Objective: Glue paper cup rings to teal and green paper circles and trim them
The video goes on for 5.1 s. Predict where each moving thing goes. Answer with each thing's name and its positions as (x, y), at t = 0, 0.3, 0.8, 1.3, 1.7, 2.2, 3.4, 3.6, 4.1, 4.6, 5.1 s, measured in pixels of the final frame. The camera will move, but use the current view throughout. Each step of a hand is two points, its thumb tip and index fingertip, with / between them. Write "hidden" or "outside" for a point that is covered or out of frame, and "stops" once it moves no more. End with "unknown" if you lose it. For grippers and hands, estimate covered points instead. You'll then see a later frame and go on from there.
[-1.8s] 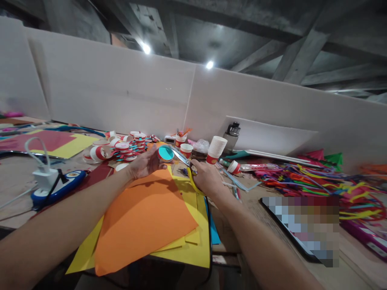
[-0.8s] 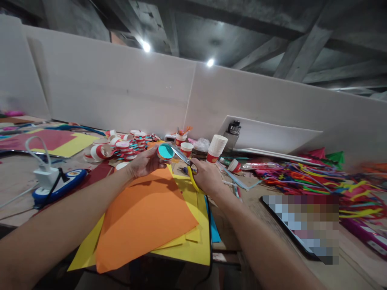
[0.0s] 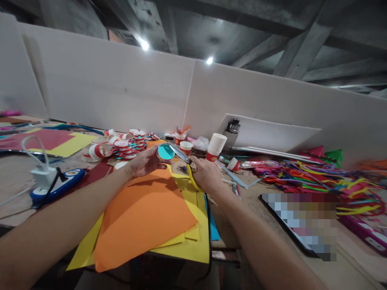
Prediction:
yellow-handled scissors: (188, 161) (188, 161) (189, 160) (188, 161) (187, 162) (186, 162) (187, 163) (187, 163) (188, 162) (197, 158) (201, 157)
left hand: (159, 145)/(170, 147) (159, 145)/(171, 146) (159, 144)/(170, 145) (160, 144)/(171, 155) (159, 142)/(172, 153) (159, 142)/(171, 155) (161, 145)/(172, 156) (159, 144)/(170, 156) (158, 143)/(171, 158) (166, 158)/(172, 147) (159, 144)/(168, 146)
right hand: (191, 167)/(189, 159) (192, 168)/(188, 159) (192, 166)/(191, 158) (191, 168)/(189, 158) (189, 168)/(187, 158) (190, 169)/(187, 158) (192, 169)/(187, 157) (193, 169)/(187, 158) (190, 169)/(188, 157) (193, 161)/(192, 156) (192, 159)/(190, 162)

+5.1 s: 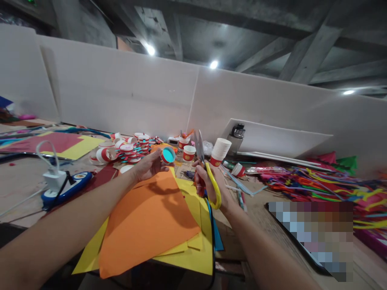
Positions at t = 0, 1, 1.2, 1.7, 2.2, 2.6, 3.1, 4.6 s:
yellow-handled scissors: (204, 164) (208, 163) (200, 165) (200, 167) (189, 173) (186, 175) stops
red cup ring with teal paper circle: (168, 155) (189, 172) (185, 177) (172, 160) (167, 154) (169, 158) stops
left hand: (163, 149)/(172, 152) (184, 176)/(187, 158) (179, 163)/(194, 170) (169, 150)/(178, 149) (166, 153)/(172, 143) (169, 157)/(177, 146) (168, 156)/(177, 146) (169, 157)/(178, 150)
right hand: (195, 166)/(194, 169) (193, 169)/(198, 162) (193, 172)/(193, 161) (191, 170)/(191, 171) (186, 180)/(190, 187) (182, 184)/(188, 189) (181, 186)/(188, 191) (182, 187)/(190, 194)

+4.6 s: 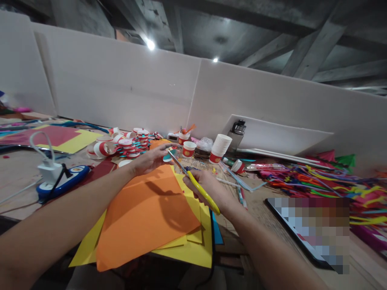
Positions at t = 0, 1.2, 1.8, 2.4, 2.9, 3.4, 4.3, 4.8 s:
yellow-handled scissors: (185, 171) (188, 170) (188, 169) (188, 170) (188, 169) (187, 171) (190, 165) (197, 163)
left hand: (169, 151)/(179, 145) (168, 152)/(177, 144) (169, 153)/(178, 145) (169, 152)/(179, 144) (169, 151)/(179, 143) (171, 156)/(179, 144) (168, 152)/(167, 149) (169, 153)/(169, 149)
right hand: (182, 181)/(191, 188) (187, 177)/(190, 185) (186, 177)/(189, 185) (183, 178)/(188, 185) (183, 178)/(189, 187) (186, 178)/(189, 186) (187, 174)/(186, 173) (201, 172)/(198, 159)

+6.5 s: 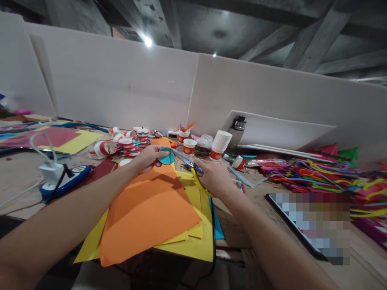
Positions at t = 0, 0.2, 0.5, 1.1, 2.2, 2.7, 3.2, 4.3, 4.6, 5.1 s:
red cup ring with teal paper circle: (166, 156) (166, 157) (165, 158) (176, 165) (182, 168) (185, 162) (174, 149) (170, 148) stops
left hand: (172, 153)/(174, 154) (172, 153)/(173, 154) (171, 154)/(171, 157) (179, 160)/(177, 159) (184, 170)/(186, 164) (184, 174)/(190, 151) (174, 156)/(177, 140) (168, 146)/(177, 138) stops
right hand: (196, 171)/(193, 160) (197, 171)/(193, 163) (196, 172)/(193, 166) (185, 171)/(190, 162) (187, 169)/(188, 163) (189, 162)/(191, 172) (190, 166)/(190, 169) (186, 173)/(189, 179) stops

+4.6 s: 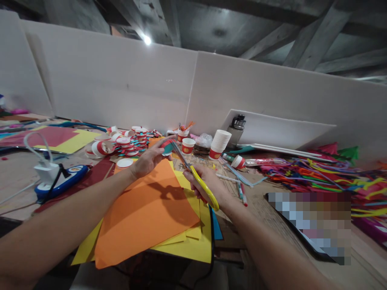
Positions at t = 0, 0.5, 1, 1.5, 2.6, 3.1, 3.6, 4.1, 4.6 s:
left hand: (167, 148)/(176, 136) (166, 147)/(176, 136) (166, 146)/(175, 134) (166, 146)/(173, 136) (163, 145)/(167, 139) (166, 144)/(169, 139) (164, 144)/(168, 142) (163, 144)/(168, 140) (165, 147)/(172, 138)
right hand: (184, 172)/(188, 179) (183, 175)/(187, 179) (185, 172)/(189, 179) (184, 175)/(187, 179) (184, 176)/(187, 182) (183, 177)/(186, 182) (181, 180)/(185, 182) (181, 180)/(184, 181) unknown

